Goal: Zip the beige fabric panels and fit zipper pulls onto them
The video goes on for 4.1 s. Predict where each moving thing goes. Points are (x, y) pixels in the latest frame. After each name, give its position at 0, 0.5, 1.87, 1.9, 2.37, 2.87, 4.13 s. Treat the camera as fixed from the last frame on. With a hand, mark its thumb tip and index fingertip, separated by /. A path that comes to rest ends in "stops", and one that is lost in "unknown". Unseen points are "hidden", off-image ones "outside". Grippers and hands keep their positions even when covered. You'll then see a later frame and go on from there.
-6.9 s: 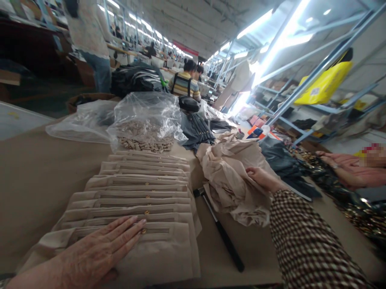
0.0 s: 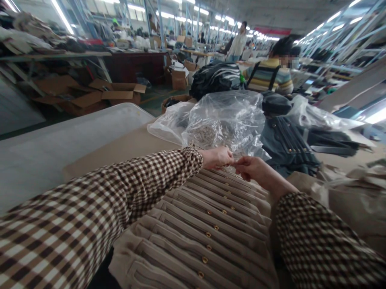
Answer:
handful of beige zipper pulls: (227, 163) (229, 170) (225, 166) (225, 167) (222, 169) (221, 172) hidden
beige zipper pull: (234, 164) (236, 173) hidden hidden hidden hidden hidden
beige zipper pull: hidden hidden (231, 165) (233, 164) (231, 167) (227, 174) hidden
left hand: (238, 164)/(233, 165) (234, 172)/(233, 173) (235, 168)/(232, 170) (235, 167)/(232, 169) (233, 172)/(227, 173) (224, 173)/(222, 174) (233, 165)/(222, 166)
right hand: (232, 167)/(237, 167) (241, 178)/(238, 178) (230, 166)/(231, 167) (233, 164)/(234, 166) (232, 171)/(231, 174) (233, 178)/(227, 178) (194, 157)/(192, 149)

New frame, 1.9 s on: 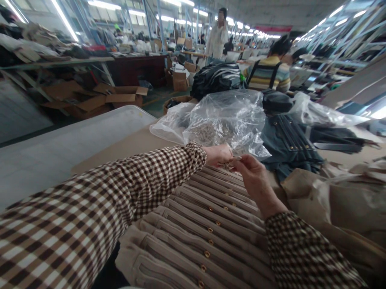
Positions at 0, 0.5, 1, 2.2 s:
beige zipper pull: (233, 162) (232, 165) (228, 172) hidden
left hand: (236, 165)/(233, 167) (234, 169)/(228, 170) (225, 171)/(223, 172) (234, 162)/(223, 163)
right hand: (233, 161)/(235, 163) (233, 169)/(232, 172) (234, 176)/(229, 177) (196, 155)/(193, 148)

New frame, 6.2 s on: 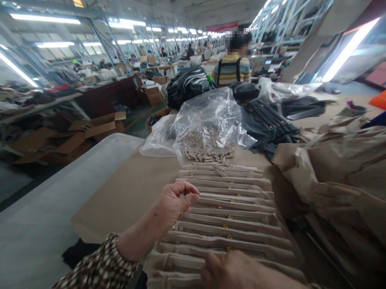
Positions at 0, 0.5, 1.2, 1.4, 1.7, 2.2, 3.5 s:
handful of beige zipper pulls: (188, 197) (225, 186) (224, 177) (223, 176) (221, 174) (218, 177) (225, 184)
beige zipper pull: hidden hidden hidden hidden hidden (222, 173) (229, 185)
left hand: (203, 195)/(196, 197) (241, 176)/(234, 184) (228, 179)/(225, 183) (225, 179)/(224, 183) (223, 177)/(220, 180) (228, 163)/(229, 171) (227, 184)/(225, 188)
right hand: (213, 275)/(214, 288) (236, 174)/(238, 174) (239, 180)/(233, 183) (238, 180)/(233, 183) (238, 180)/(234, 182) (220, 177)/(217, 176) (235, 185)/(230, 189)

